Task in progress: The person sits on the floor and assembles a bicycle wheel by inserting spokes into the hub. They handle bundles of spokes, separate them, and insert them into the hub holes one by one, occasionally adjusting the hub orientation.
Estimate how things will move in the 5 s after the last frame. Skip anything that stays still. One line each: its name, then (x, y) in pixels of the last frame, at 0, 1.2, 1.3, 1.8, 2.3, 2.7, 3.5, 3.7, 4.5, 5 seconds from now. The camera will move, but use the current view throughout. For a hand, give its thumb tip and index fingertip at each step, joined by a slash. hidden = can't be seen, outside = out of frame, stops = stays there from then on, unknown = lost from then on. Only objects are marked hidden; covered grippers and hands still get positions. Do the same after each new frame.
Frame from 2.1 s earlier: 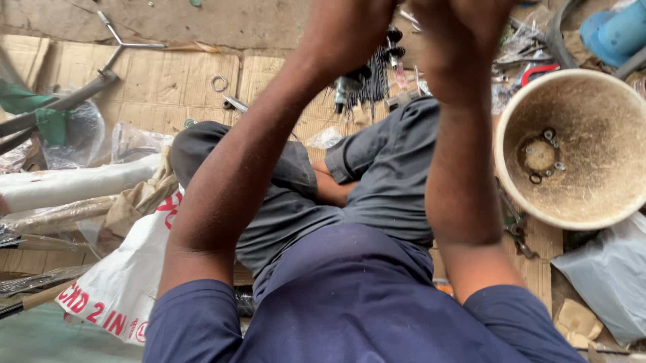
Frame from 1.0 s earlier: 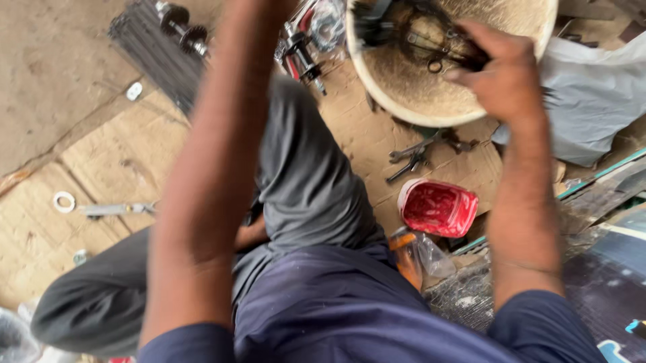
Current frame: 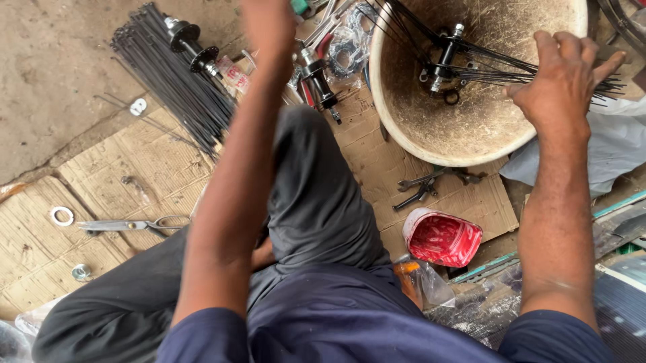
black bicycle hub: hidden (184, 36) (119, 117) (62, 170) (73, 188) (75, 191) (82, 185) (77, 181) (100, 164) (109, 163)
handful of black spokes: hidden hidden hidden (178, 82) (187, 74) (196, 64) (175, 60) (145, 56) (132, 129) (139, 132)
left hand: outside/(287, 1) (68, 150)/(89, 144) (56, 159)/(79, 145) (22, 169)/(30, 155) (24, 177)/(41, 172) (24, 177)/(41, 175) (39, 170)/(48, 169) (41, 165)/(55, 169) (83, 153)/(85, 151) (105, 149)/(89, 157)
right hand: (504, 93)/(541, 39) (192, 44)/(203, 36) (141, 59)/(142, 60) (176, 94)/(183, 91) (183, 80)/(189, 80) (179, 69)/(187, 67) (162, 67)/(168, 63) (126, 59)/(126, 56) (97, 135)/(119, 139) (151, 147)/(157, 144)

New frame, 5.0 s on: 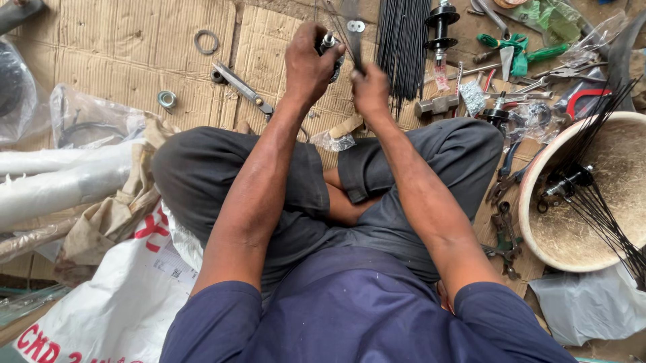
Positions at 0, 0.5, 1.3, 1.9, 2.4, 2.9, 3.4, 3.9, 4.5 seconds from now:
black bicycle hub: (330, 54) (321, 56) (329, 35) (314, 35) (365, 47) (359, 45) (364, 50) (363, 40) (367, 50)
handful of black spokes: (356, 52) (405, 82) (377, 143) (393, 176) (525, 157) (505, 140) (506, 115) (520, 137) (500, 123)
left hand: (342, 44)/(324, 36) (334, 46)/(323, 44) (324, 18)/(330, 27) (345, 21)/outside (390, 40)/(394, 25) (384, 37)/(390, 14) (389, 40)/(396, 16) (382, 27)/(390, 1) (386, 39)/(392, 12)
right hand: (352, 71)/(354, 72) (381, 95)/(376, 97) (373, 171)/(369, 179) (381, 197)/(375, 198) (473, 112)/(474, 98) (443, 92)/(438, 80) (446, 70)/(437, 61) (461, 82)/(449, 66) (435, 85)/(429, 71)

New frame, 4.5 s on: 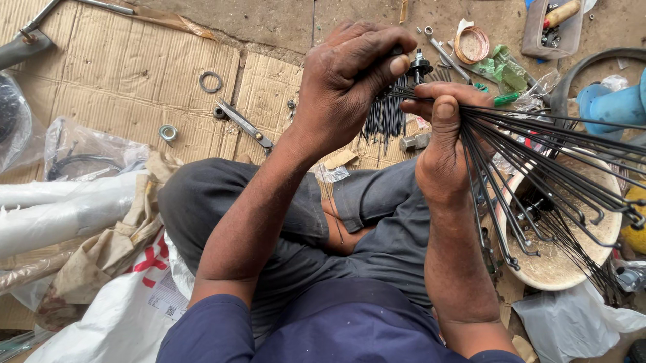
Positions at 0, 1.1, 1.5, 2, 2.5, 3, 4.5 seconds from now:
black bicycle hub: (387, 73) (380, 70) (375, 55) (377, 65) stops
handful of black spokes: (505, 136) (496, 113) (494, 117) (490, 122) (479, 113) (499, 115) (479, 101)
left hand: (404, 64)/(410, 41) (400, 57)/(406, 34) (392, 42)/(396, 24) (397, 46)/(400, 28) (396, 51)/(402, 31) (395, 42)/(398, 24) (394, 41)/(400, 21)
right hand: (447, 104)/(436, 94) (441, 87)/(440, 77) (437, 92)/(426, 86) (435, 95)/(428, 87) (422, 88)/(415, 85) (448, 86)/(435, 79) (427, 80)/(420, 73)

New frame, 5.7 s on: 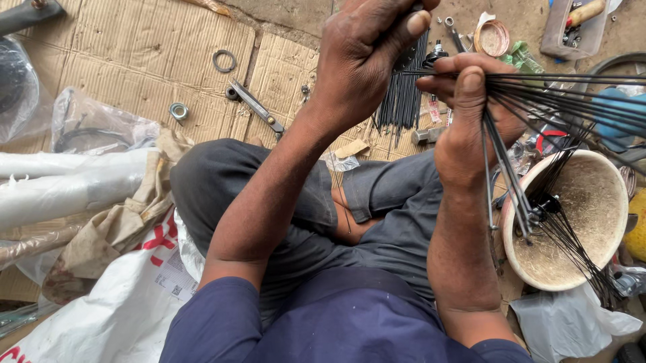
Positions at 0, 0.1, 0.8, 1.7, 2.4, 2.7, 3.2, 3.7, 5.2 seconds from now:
black bicycle hub: (406, 42) (407, 43) (416, 52) (406, 41) (410, 51) (411, 48) (409, 47) (395, 41) (378, 43)
handful of black spokes: (525, 98) (519, 97) (522, 85) (520, 73) (506, 66) (509, 69) (515, 69) (452, 52) (470, 47)
left hand: (422, 20)/outside (425, 23)/outside (437, 40)/(446, 16) (422, 22)/(430, 5) (427, 29)/(437, 10) (429, 29)/(439, 10) (428, 26)/(440, 6) (405, 11)/(415, 18) (396, 22)/(384, 31)
right hand: (475, 75)/(460, 66) (471, 74)/(453, 67) (480, 67)/(459, 58) (481, 59)/(462, 51) (458, 53)/(444, 52) (461, 57)/(448, 55) (472, 58)/(459, 57) (424, 67)/(422, 79) (410, 60)/(410, 69)

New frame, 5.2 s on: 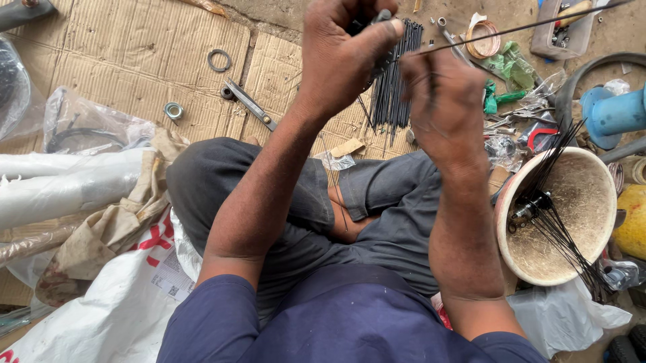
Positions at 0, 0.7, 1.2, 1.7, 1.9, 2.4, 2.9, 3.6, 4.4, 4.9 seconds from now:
black bicycle hub: (376, 42) (376, 46) (382, 48) (392, 56) (392, 56) (402, 62) (400, 60) (401, 64) (406, 62) (409, 60)
handful of black spokes: (464, 45) (547, 72) (511, 52) (559, 40) (552, 46) (569, 46) (558, 51) (556, 60) (573, 74) (576, 56)
left hand: (393, 22)/(381, 31) (394, 27)/(385, 29) (403, 39)/(394, 35) (413, 53)/(406, 41) (412, 52)/(405, 43) (441, 64)/(433, 43) (439, 57)/(429, 42) (439, 62)/(433, 48) (436, 58)/(429, 44) (435, 52)/(434, 33)
right hand: (407, 59)/(406, 68) (505, 51)/(478, 47) (459, 29)/(450, 29) (526, 30)/(491, 39) (517, 36)/(487, 41) (544, 36)/(497, 41) (529, 38)/(489, 46) (526, 37)/(488, 48) (538, 57)/(504, 61) (535, 39)/(514, 33)

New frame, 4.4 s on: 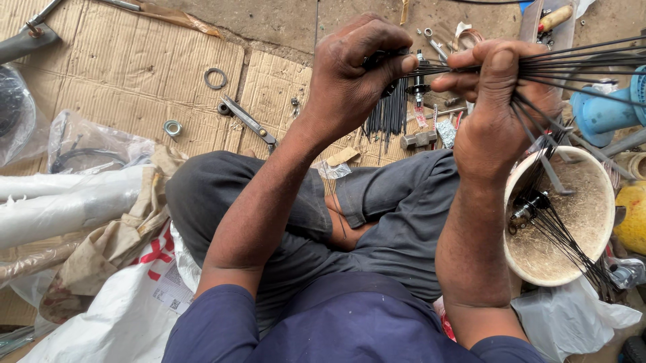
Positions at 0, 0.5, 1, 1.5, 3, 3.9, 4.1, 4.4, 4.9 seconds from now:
black bicycle hub: (386, 67) (388, 65) (384, 67) (386, 66) (359, 40) (376, 73) stops
handful of black spokes: (540, 69) (539, 51) (523, 52) (456, 57) (446, 143) (548, 124) (537, 101) (509, 80) (502, 67)
left hand: (413, 61)/(406, 49) (411, 55)/(409, 38) (410, 56)/(409, 41) (412, 61)/(412, 40) (380, 39)/(376, 39) (402, 58)/(402, 44) stops
right hand: (505, 55)/(477, 60) (500, 38)/(481, 34) (493, 35)/(472, 37) (429, 36)/(433, 42) (426, 165)/(425, 163) (515, 118)/(497, 102) (496, 95)/(478, 79) (468, 75)/(454, 70) (469, 55)/(458, 51)

